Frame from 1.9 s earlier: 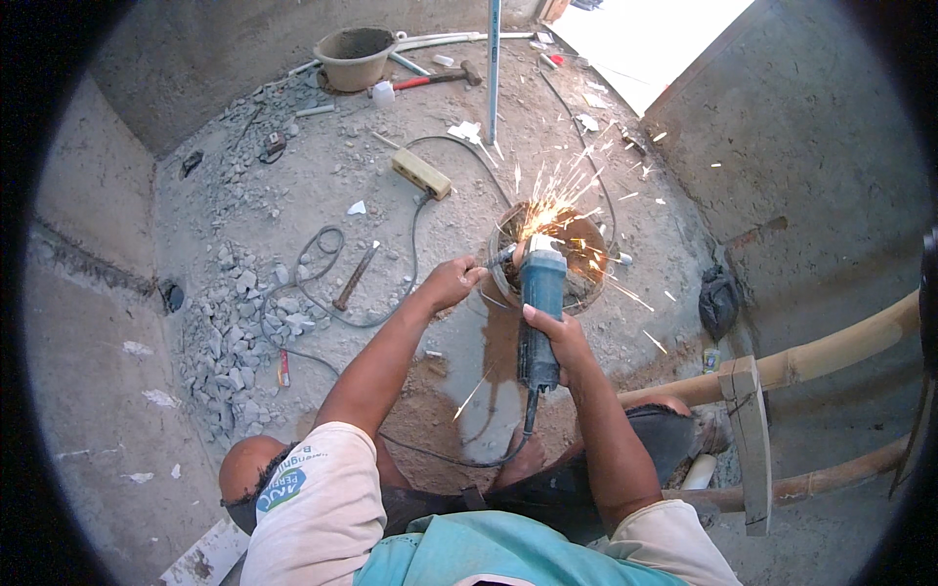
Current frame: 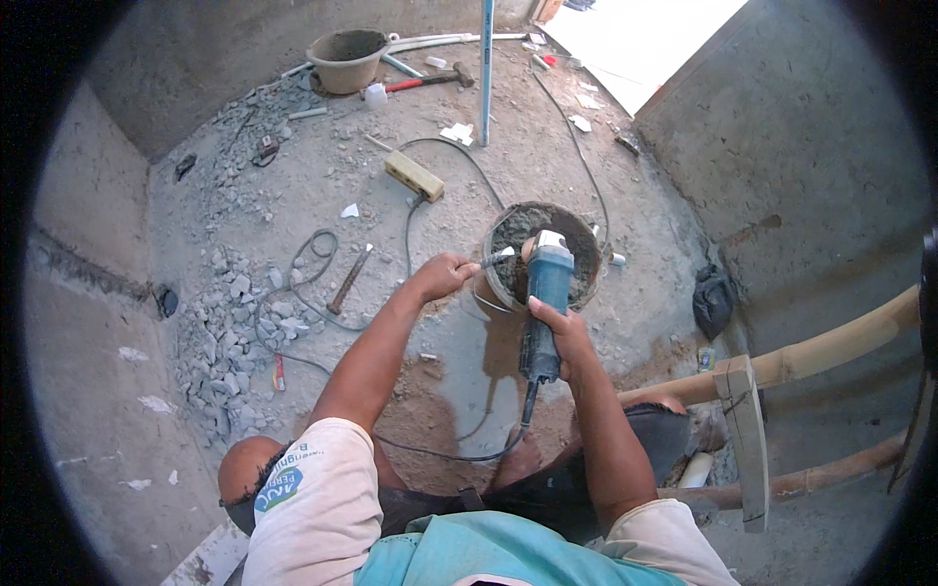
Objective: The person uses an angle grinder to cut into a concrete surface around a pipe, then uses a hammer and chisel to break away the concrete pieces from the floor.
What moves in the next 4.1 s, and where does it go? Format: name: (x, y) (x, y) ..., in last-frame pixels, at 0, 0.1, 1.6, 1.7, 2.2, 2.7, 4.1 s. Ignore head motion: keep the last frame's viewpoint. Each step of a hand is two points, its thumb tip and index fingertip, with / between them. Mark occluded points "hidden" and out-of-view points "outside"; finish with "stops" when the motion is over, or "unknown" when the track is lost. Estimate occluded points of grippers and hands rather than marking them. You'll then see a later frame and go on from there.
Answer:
blue angle grinder: (545, 302) (545, 302) (542, 297) (555, 294) (631, 295) (623, 293) (325, 235)
ribbed rebar chisel: (488, 261) (488, 261) (488, 264) (485, 261) (411, 342) stops
left hand: (478, 268)/(468, 280) (477, 268)/(467, 280) (478, 271)/(468, 278) (476, 272)/(466, 281) (450, 320)/(439, 311) (565, 352)/(569, 297) (421, 204)/(432, 204)
right hand: (534, 304)/(532, 311) (533, 304)/(531, 311) (530, 300)/(531, 307) (540, 294)/(538, 301) (560, 267)/(556, 273) (599, 265)/(593, 267) (437, 301)/(468, 241)

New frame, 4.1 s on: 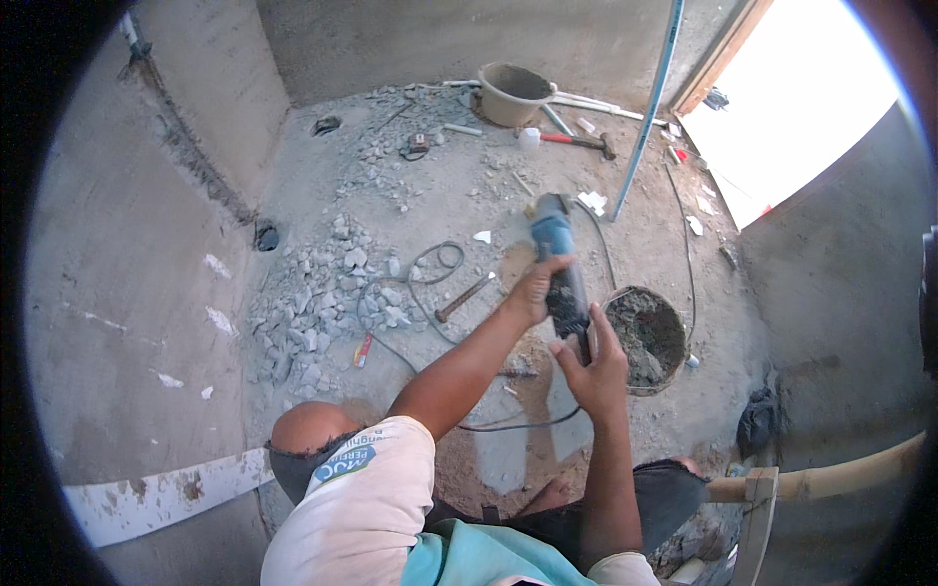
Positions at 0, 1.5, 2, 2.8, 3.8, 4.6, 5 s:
blue angle grinder: (560, 268) (491, 229) (477, 230) (494, 227) stops
ribbed rebar chisel: (519, 372) (519, 372) (519, 372) (528, 370) (729, 346) (739, 366) (742, 369)
left hand: (566, 258)/(572, 262) (488, 222)/(480, 227) (460, 228)/(450, 225) (504, 378)/(503, 366) (657, 342)/(668, 321) (675, 379)/(686, 348) (685, 387)/(683, 352)
right hand: (560, 346)/(600, 306) (594, 411)/(623, 383) (597, 417)/(626, 389) (639, 421)/(678, 390) (631, 419)/(659, 386) (626, 403)/(644, 381) (612, 413)/(621, 390)

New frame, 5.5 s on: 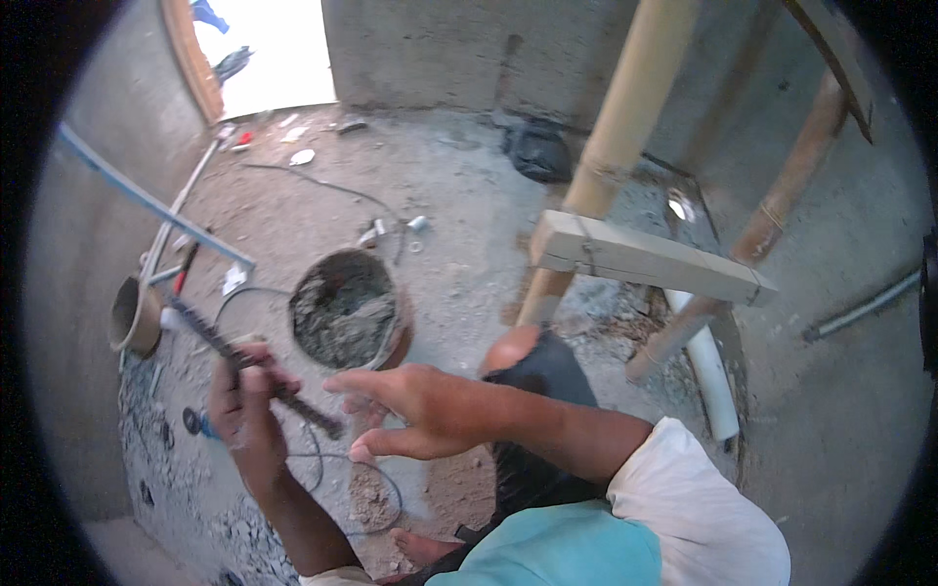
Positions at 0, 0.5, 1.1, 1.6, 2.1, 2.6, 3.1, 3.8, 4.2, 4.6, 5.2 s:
ribbed rebar chisel: (249, 366) (334, 128) (272, 86) (555, 79) (612, 154) (638, 196) (602, 163) (543, 117) (554, 117) (714, 249) (822, 419)
thin dark metal chisel: hidden hidden hidden hidden hidden (670, 564) (670, 564) (657, 560) (647, 570) outside outside
left hand: (248, 364)/(257, 350) (309, 207)/(313, 218) (386, 179)/(374, 201) (596, 195)/(568, 179) (577, 226)/(591, 202) (623, 195)/(606, 178) (569, 170)/(560, 144) (501, 156)/(505, 108) (532, 139)/(527, 100) (654, 187)/(646, 149) (816, 394)/(809, 386)
right hand: (363, 452)/(341, 389) (379, 426)/(364, 387) (405, 422)/(392, 372) (391, 494)/(382, 429) (653, 507)/(682, 469) outside outside (645, 557)/(648, 556) (642, 571)/(644, 570) outside (555, 568)/(545, 570)

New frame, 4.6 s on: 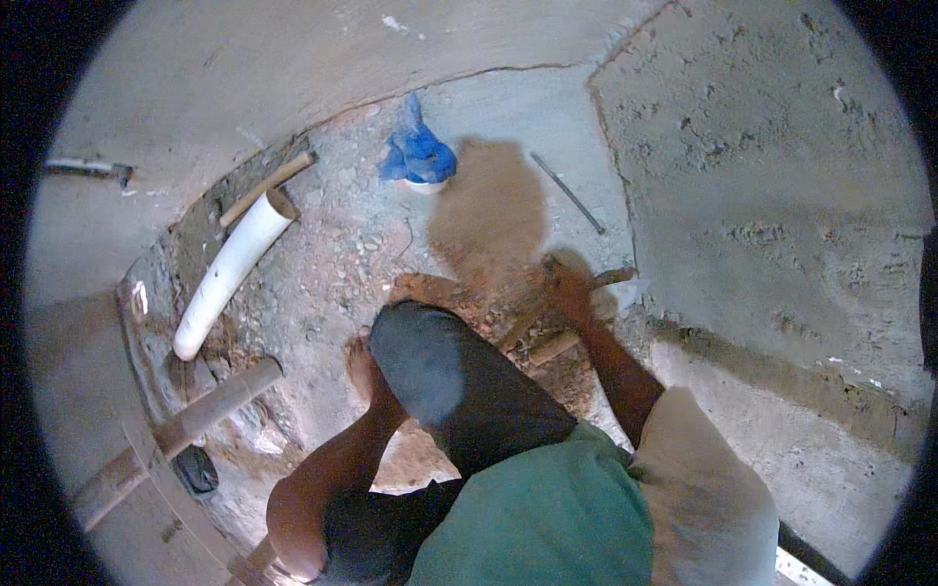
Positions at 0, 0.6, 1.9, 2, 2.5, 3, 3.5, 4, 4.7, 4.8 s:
ribbed rebar chisel: (182, 523) (120, 300) (350, 169) (316, 165) (329, 158) (296, 158) (112, 177) (387, 182) (373, 267) (369, 257)
long wooden-handled hammer: (262, 189) (262, 189) (262, 189) (262, 189) (262, 189) (258, 197) (173, 193) (407, 207) (511, 255) (510, 254)
left hand: (197, 547)/(187, 551) (122, 303)/(129, 286) (360, 186)/(339, 188) (328, 181)/(309, 182) (326, 180)/(316, 177) (302, 173)/(295, 160) (158, 161)/(139, 163) (445, 231)/(413, 195) (382, 236)/(394, 234) (374, 227)/(388, 226)
right hand: (552, 274)/(561, 277) (513, 343)/(523, 340) (601, 348)/(608, 346) (614, 345)/(618, 343) (464, 212)/(472, 180) (483, 230)/(496, 208) (456, 235)/(463, 219) (475, 216)/(417, 222) (510, 233)/(504, 246) (510, 231)/(503, 243)

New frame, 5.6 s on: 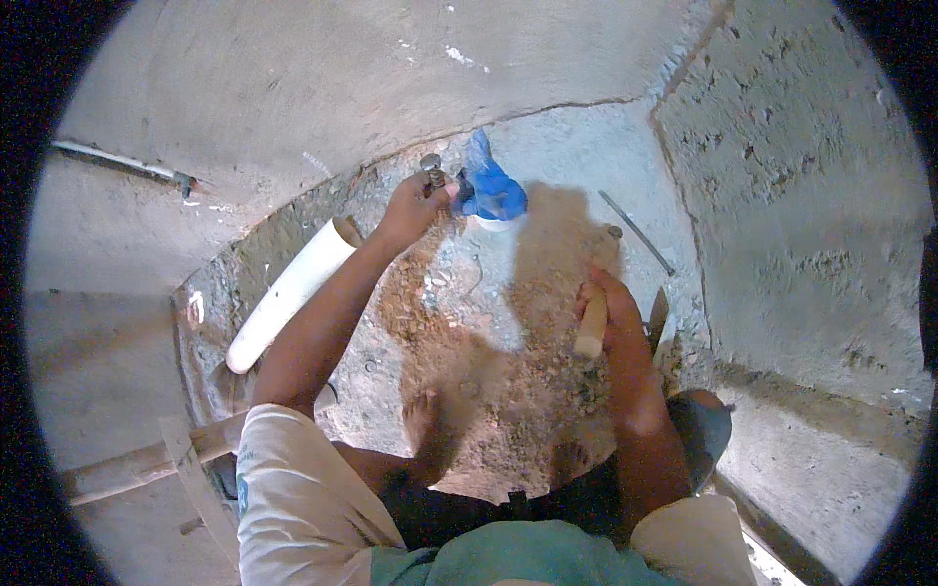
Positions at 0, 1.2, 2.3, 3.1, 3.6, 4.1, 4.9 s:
ribbed rebar chisel: (435, 183) (483, 201) (500, 200) (487, 208) (490, 209) (486, 208) (500, 203)
long wooden-handled hammer: (598, 297) (542, 303) (431, 257) (422, 250) (328, 248) (394, 239) (468, 275)
left hand: (453, 190)/(449, 197) (488, 227)/(478, 213) (495, 222)/(486, 213) (489, 229)/(487, 216) (485, 232)/(484, 221) (481, 225)/(487, 216) (493, 223)/(494, 215)
right hand: (590, 272)/(587, 281) (571, 314)/(571, 332) (570, 274)/(583, 252) (498, 266)/(519, 275) (572, 243)/(568, 210) (560, 232)/(563, 237) (520, 283)/(533, 288)

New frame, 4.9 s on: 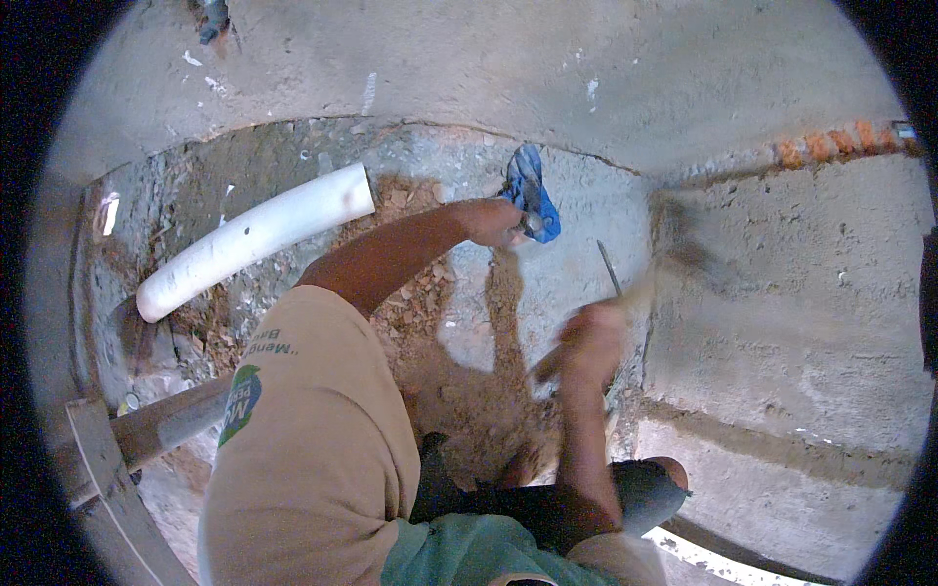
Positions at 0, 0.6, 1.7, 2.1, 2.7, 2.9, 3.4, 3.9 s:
long wooden-handled hammer: (623, 305) (665, 300) (802, 312) (687, 301) (688, 296) (808, 308) (701, 286) (631, 298)
right hand: (592, 312)/(585, 316) (606, 303)/(593, 309) (776, 297)/(737, 269) (674, 312)/(641, 314) (670, 308)/(640, 312) (750, 300)/(717, 273) (690, 304)/(655, 302) (627, 316)/(602, 324)

